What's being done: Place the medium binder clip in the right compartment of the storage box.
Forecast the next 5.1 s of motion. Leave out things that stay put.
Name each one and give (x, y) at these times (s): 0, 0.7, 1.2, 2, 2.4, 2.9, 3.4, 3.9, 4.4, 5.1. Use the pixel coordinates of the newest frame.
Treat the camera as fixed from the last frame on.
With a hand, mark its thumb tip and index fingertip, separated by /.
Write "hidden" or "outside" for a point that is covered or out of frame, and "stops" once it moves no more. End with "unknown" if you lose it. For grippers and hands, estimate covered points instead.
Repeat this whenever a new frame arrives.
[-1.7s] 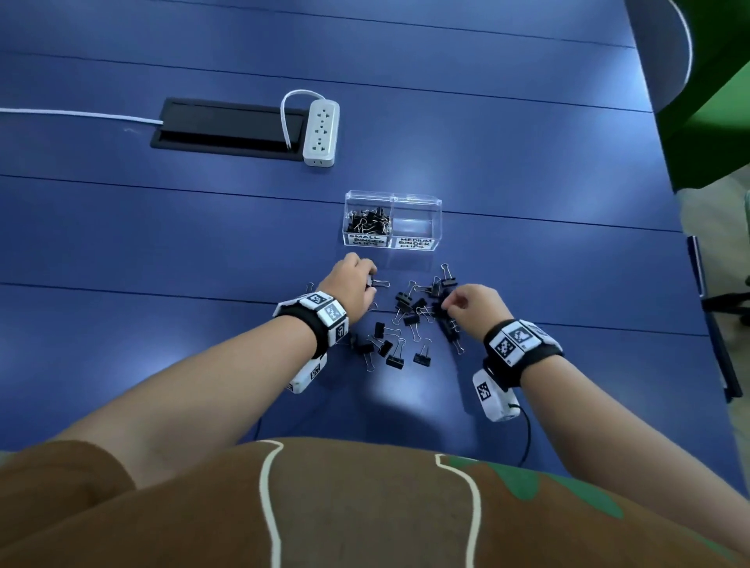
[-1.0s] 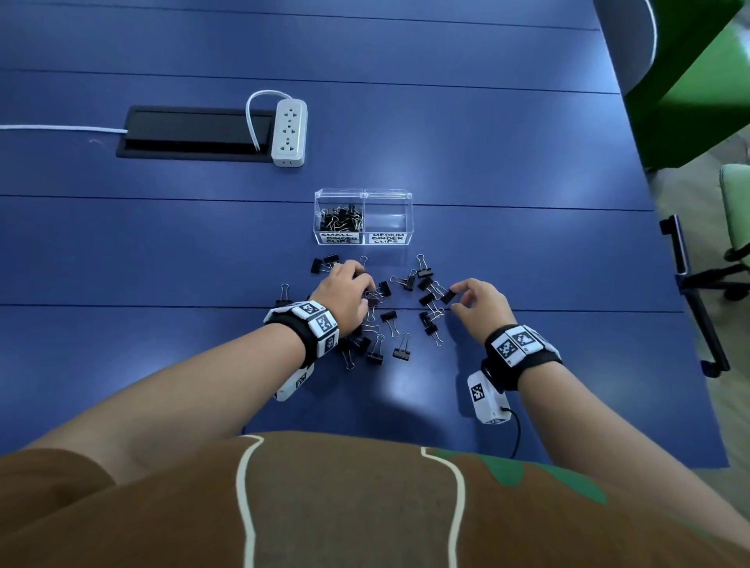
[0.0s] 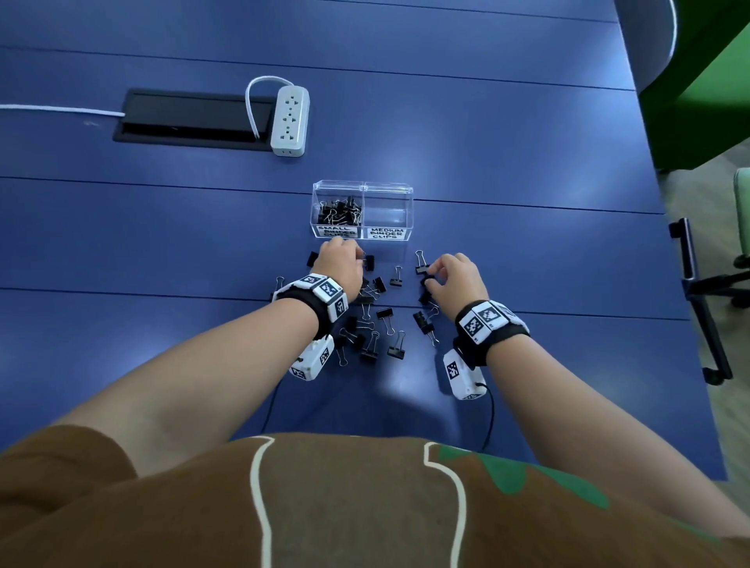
black binder clip: hidden hidden hidden hidden hidden hidden hidden (377, 299) (394, 226) (379, 214)
left hand: (356, 257)/(358, 253) (385, 350)/(394, 330) (372, 328)/(385, 314) (322, 325)/(331, 306) (300, 305)/(309, 288) (322, 296)/(317, 282) (288, 268)/(309, 272) (328, 302)/(322, 296) (340, 309)/(335, 300) (353, 249)/(356, 247)
right hand: (431, 278)/(431, 274) (429, 274)/(421, 271) (431, 326)/(453, 332) (367, 222)/(370, 216) (351, 202)/(336, 198) (361, 288)/(362, 282) (403, 252)/(385, 255) (374, 312)/(371, 296) (386, 236)/(398, 232) (431, 214)/(426, 213)

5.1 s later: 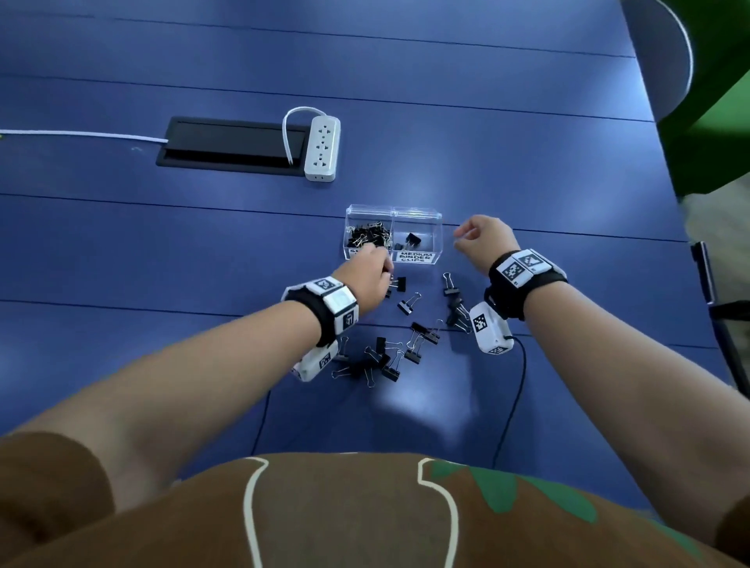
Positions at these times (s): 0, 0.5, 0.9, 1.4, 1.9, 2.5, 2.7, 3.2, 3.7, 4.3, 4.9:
black binder clip: (451, 289) (451, 289) (451, 289) (451, 289) (451, 289) (451, 289) (451, 289) (451, 289) (451, 289) (451, 289) (433, 305)
black binder clip: hidden hidden (456, 325) (456, 326) (462, 318) (427, 231) hidden hidden hidden hidden hidden
black binder clip: (405, 307) (405, 307) hidden hidden hidden (405, 288) (412, 240) hidden hidden hidden hidden
left hand: (385, 272)/(388, 271) (420, 239)/(435, 236) (428, 329)/(429, 310) (417, 331)/(417, 320) (442, 325)/(434, 316) (404, 276)/(400, 279) (406, 240)/(403, 242) (423, 224)/(427, 226) (395, 295)/(405, 286) (412, 261)/(411, 250) (392, 257)/(396, 249)
right hand: (461, 240)/(456, 239) (456, 322)/(463, 300) (462, 325)/(465, 306) (448, 330)/(464, 318) (457, 327)/(464, 322) (425, 228)/(431, 225) (445, 231)/(446, 230) (448, 298)/(448, 290) (443, 262)/(441, 262) (429, 226)/(426, 227) (428, 308)/(425, 303)

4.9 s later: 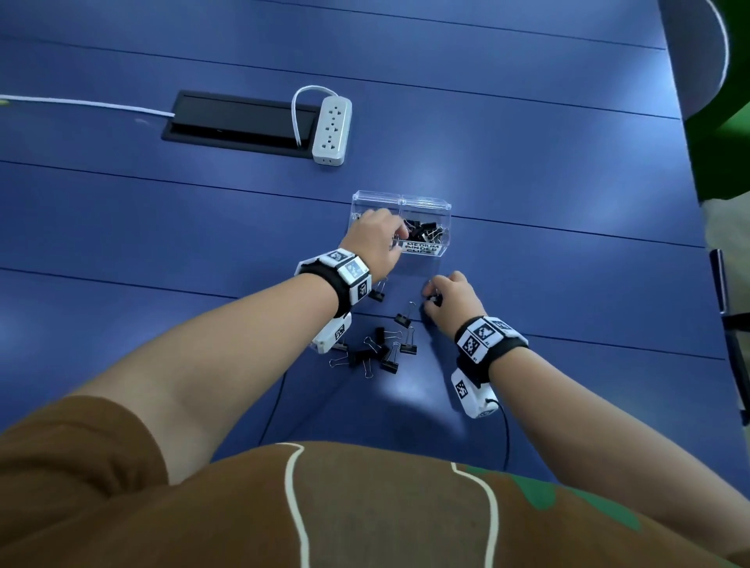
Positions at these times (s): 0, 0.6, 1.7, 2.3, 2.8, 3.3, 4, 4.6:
black binder clip: hidden hidden (400, 310) (399, 308) (412, 290) (407, 231) hidden hidden
left hand: (397, 246)/(402, 238) (377, 298)/(370, 283) (378, 311)/(385, 291) (373, 297)/(381, 289) (363, 303)/(361, 272) (356, 301)/(357, 274) (357, 301)/(359, 278) (357, 298)/(353, 294)
right hand: (431, 301)/(428, 296) (410, 322)/(401, 318) (416, 335)/(410, 331) (407, 309)/(397, 296) (402, 294)/(400, 292) (402, 240)/(398, 232) (373, 318)/(379, 300) (398, 294)/(398, 290)

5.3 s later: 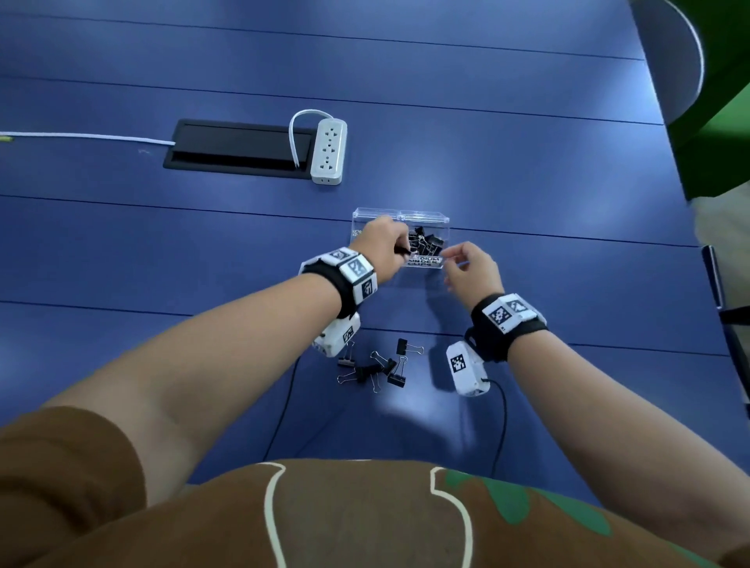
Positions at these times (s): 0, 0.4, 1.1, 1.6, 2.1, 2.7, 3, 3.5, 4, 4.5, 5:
black binder clip: (317, 314) (317, 314) (317, 314) (317, 314) (321, 308) (328, 317) (347, 299) (380, 267) (416, 232) hidden hidden
black binder clip: (396, 379) (396, 379) (394, 377) (403, 360) (423, 260) hidden hidden hidden hidden hidden hidden
black binder clip: (403, 347) (405, 352) (393, 352) (386, 352) (386, 352) (386, 352) (388, 348) (444, 254) hidden hidden hidden
left hand: (403, 256)/(403, 252) (412, 251)/(425, 240) (349, 372)/(356, 359) (353, 353)/(359, 345) (312, 312)/(323, 307) (321, 326)/(328, 318) (332, 311)/(340, 308) (375, 287)/(388, 289) (409, 231)/(417, 226) (377, 270)/(388, 270) (347, 341)/(338, 330)
right hand: (450, 262)/(440, 261) (421, 353)/(393, 347) (399, 382)/(393, 374) (405, 366)/(398, 354) (421, 271)/(420, 262) (408, 262)/(399, 254) (388, 352)/(382, 339) (446, 263)/(442, 257) (434, 284)/(422, 282) (381, 383)/(374, 359) (382, 361)/(383, 353)

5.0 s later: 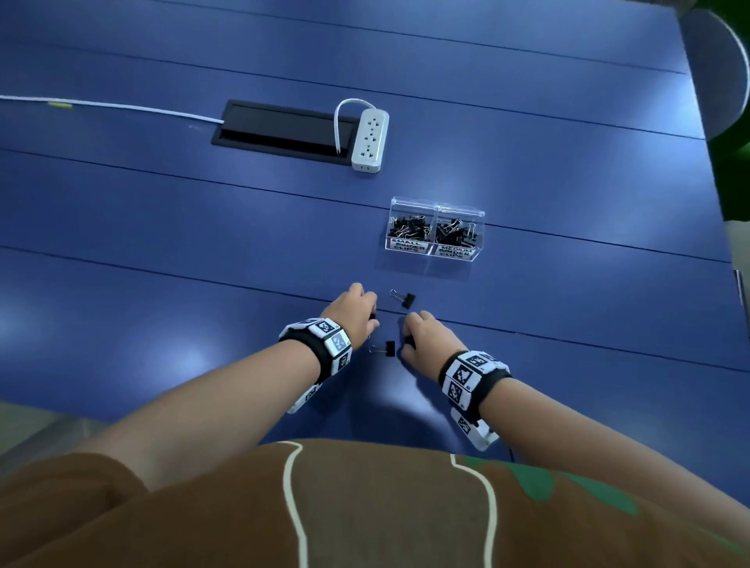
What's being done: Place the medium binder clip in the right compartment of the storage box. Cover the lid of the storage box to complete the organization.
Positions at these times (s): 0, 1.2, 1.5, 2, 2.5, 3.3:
black binder clip: (389, 348) (400, 345) (405, 340) (438, 228) (455, 228) hidden
black binder clip: (408, 301) (441, 302) (478, 221) (473, 227) hidden hidden
left hand: (376, 322)/(367, 311) (394, 344)/(405, 335) (401, 341)/(402, 333) (448, 239)/(450, 228) (455, 225)/(454, 213) (398, 189)/(387, 197)
right hand: (409, 344)/(410, 336) (432, 308)/(432, 305) (467, 224)/(469, 223) (468, 236)/(471, 222) (470, 228)/(469, 222) (486, 213)/(482, 226)

